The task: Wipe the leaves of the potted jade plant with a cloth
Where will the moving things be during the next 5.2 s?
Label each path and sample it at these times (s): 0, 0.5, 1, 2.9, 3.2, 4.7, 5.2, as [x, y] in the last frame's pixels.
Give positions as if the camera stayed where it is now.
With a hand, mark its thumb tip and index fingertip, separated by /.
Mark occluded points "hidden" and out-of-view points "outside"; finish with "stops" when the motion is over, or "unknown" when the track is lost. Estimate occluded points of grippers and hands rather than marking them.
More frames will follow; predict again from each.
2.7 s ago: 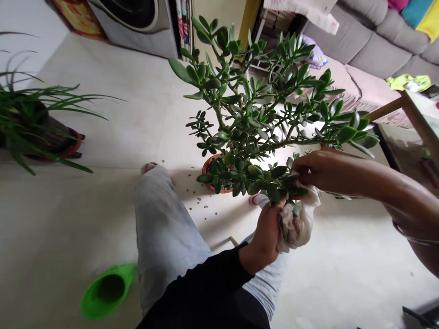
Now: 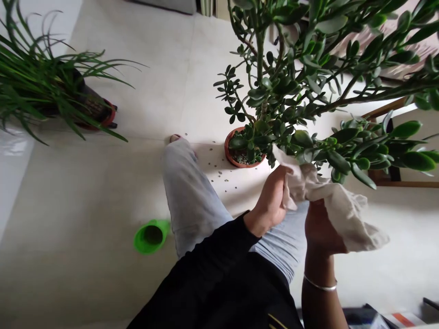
off-white cloth: [321, 195] [317, 186] [297, 176] [302, 181] [302, 176] [305, 164] [303, 168]
left hand: [295, 164]/[294, 172] [310, 152]/[302, 161] [303, 160]/[297, 175] [298, 158]/[303, 165] [307, 157]/[304, 163] [322, 153]/[306, 154] [313, 151]/[304, 161]
right hand: [343, 216]/[327, 189] [331, 200]/[339, 190] [290, 186]/[292, 180] [309, 177]/[311, 171] [299, 177]/[306, 168] unknown

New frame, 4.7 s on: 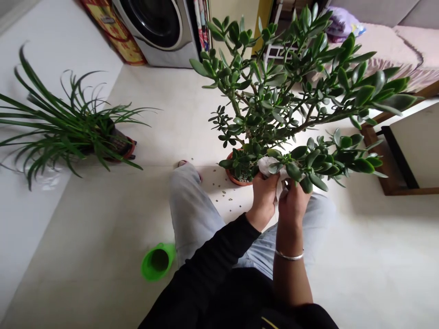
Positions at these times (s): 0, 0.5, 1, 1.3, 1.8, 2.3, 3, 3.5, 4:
off-white cloth: [279, 176] [277, 180] [277, 182] [275, 181] [276, 182] [273, 183] [271, 189] [263, 194] [262, 178]
left hand: [288, 166]/[279, 169] [280, 166]/[278, 174] [276, 164]/[276, 175] [280, 164]/[275, 174] [279, 163]/[274, 168] [276, 166]/[273, 172] [276, 177]/[270, 177] [252, 180]/[258, 182] [254, 163]/[256, 165]

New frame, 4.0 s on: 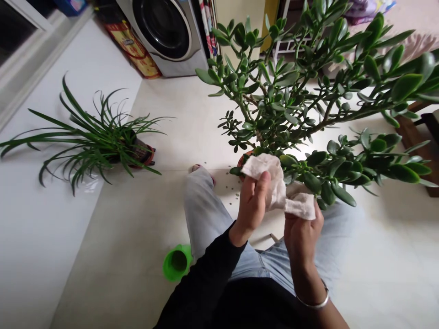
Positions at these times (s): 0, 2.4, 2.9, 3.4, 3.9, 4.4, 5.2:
off-white cloth: [276, 187] [281, 191] [283, 190] [274, 192] [261, 216] [264, 182] [272, 189]

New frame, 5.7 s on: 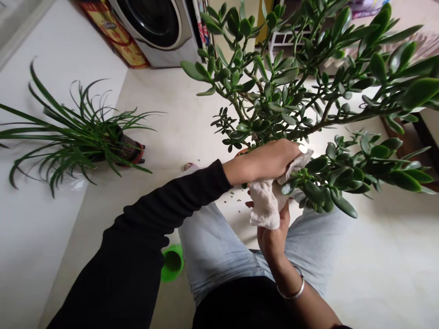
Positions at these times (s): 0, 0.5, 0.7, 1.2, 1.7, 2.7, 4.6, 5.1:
off-white cloth: [272, 196] [273, 198] [271, 196] [254, 198] [261, 180] [234, 236] [279, 190] [277, 189]
left hand: [289, 162]/[291, 172] [292, 164]/[292, 173] [282, 167]/[283, 166] [263, 170]/[262, 168] [286, 149]/[281, 146] [221, 202]/[218, 205] [291, 170]/[296, 171] [288, 173]/[299, 176]
right hand: [263, 204]/[276, 182] [263, 204]/[279, 182] [261, 209]/[276, 186] [237, 222]/[245, 206] [240, 202]/[252, 182] [245, 261]/[244, 244] [279, 197]/[287, 181] [280, 197]/[284, 186]

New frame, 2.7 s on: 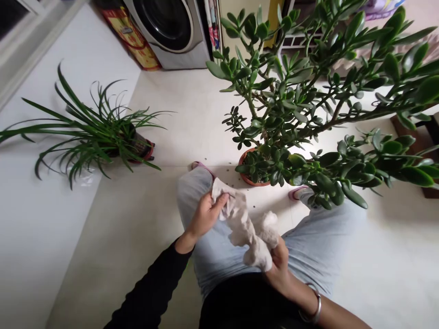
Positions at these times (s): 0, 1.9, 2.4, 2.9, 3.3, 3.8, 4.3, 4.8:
off-white cloth: [245, 226] [288, 185] [287, 184] [287, 181] [283, 178] [283, 178] stops
left hand: [233, 194]/[229, 197] [301, 166]/[306, 167] [298, 168]/[309, 170] [296, 169]/[305, 175] [295, 164]/[302, 167] [289, 165]/[303, 162] [286, 162]/[303, 162] [288, 155]/[301, 162]
right hand: [256, 248]/[255, 232] [289, 191]/[296, 177] [289, 192]/[293, 182] unknown

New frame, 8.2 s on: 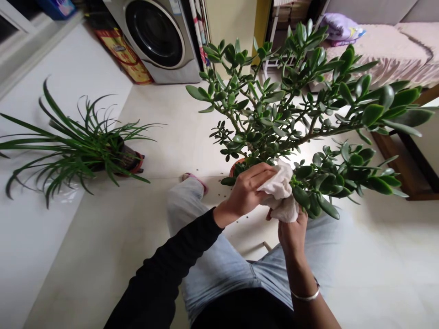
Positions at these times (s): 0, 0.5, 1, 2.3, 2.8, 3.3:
off-white cloth: [281, 192] [287, 191] [291, 191] stops
left hand: [276, 183]/[279, 180] [280, 190]/[287, 186] [285, 184]/[293, 180] [295, 189]/[296, 180] [287, 183]/[293, 180] [293, 184]/[294, 178]

